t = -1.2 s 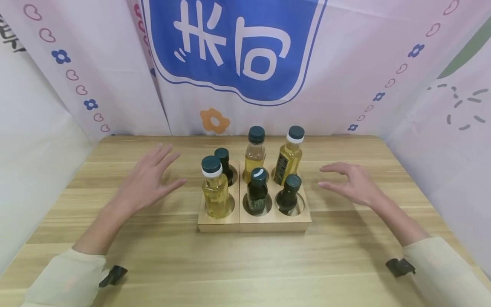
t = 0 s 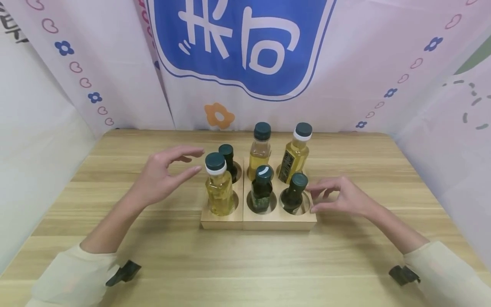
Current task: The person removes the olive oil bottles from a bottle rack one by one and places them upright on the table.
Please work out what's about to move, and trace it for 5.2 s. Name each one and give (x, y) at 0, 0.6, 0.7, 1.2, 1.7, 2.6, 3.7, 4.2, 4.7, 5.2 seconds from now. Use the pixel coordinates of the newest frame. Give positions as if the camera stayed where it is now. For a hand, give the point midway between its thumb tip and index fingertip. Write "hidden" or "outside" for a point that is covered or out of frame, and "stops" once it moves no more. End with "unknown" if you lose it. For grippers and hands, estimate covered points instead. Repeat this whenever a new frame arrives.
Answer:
tall clear bottle of yellow olive oil: (219, 188) (219, 188) (219, 188) (219, 188) (220, 186) (221, 186) (221, 182) (220, 176) (216, 173) (209, 166)
left hand: (195, 160) (203, 150) (203, 150) (210, 158) (216, 163) (218, 162) (218, 150) (212, 140) (206, 134) (194, 124)

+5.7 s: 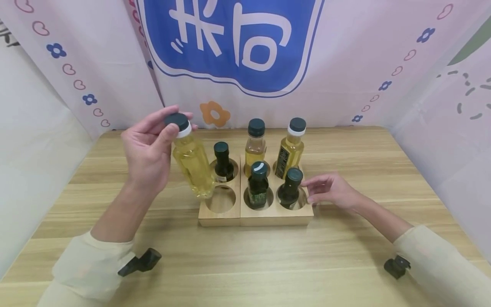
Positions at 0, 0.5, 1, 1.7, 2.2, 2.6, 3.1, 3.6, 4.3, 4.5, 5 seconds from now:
tall clear bottle of yellow olive oil: (191, 159) (177, 154) (172, 153) (174, 152) (175, 151) (176, 150) (180, 147) (182, 143) (176, 136) stops
left hand: (172, 116) (158, 111) (154, 110) (158, 113) (158, 112) (160, 112) (164, 110) (168, 107) (157, 101) stops

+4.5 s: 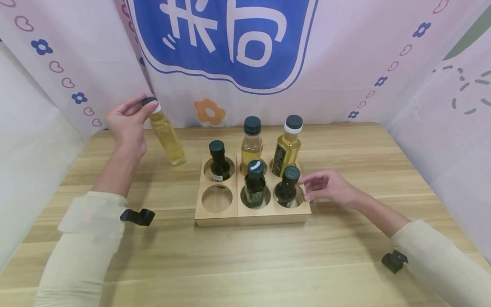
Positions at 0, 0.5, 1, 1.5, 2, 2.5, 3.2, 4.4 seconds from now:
left hand: (146, 98) (148, 98) (147, 97) (147, 95) (150, 102) (171, 114) (198, 129) (215, 146)

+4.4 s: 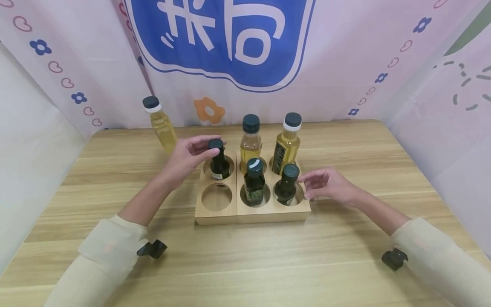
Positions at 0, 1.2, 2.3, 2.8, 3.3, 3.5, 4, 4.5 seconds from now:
left hand: (214, 145) (215, 145) (216, 143) (215, 142) (214, 141) (213, 140) (210, 137) (210, 131)

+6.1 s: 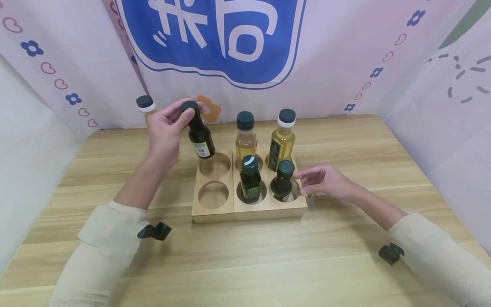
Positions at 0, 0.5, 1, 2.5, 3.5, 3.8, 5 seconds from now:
small dark bottle with white label: (199, 133) (192, 129) (190, 122) (197, 132) (200, 132) stops
left hand: (190, 104) (185, 99) (185, 98) (194, 110) (194, 111) (194, 108) (220, 131)

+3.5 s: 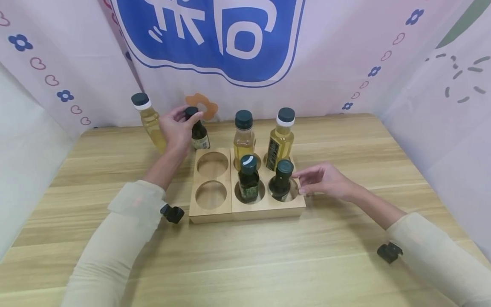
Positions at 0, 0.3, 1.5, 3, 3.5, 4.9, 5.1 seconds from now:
left hand: (191, 109) (191, 106) (218, 130) (248, 162) (247, 163) (246, 160) (244, 157)

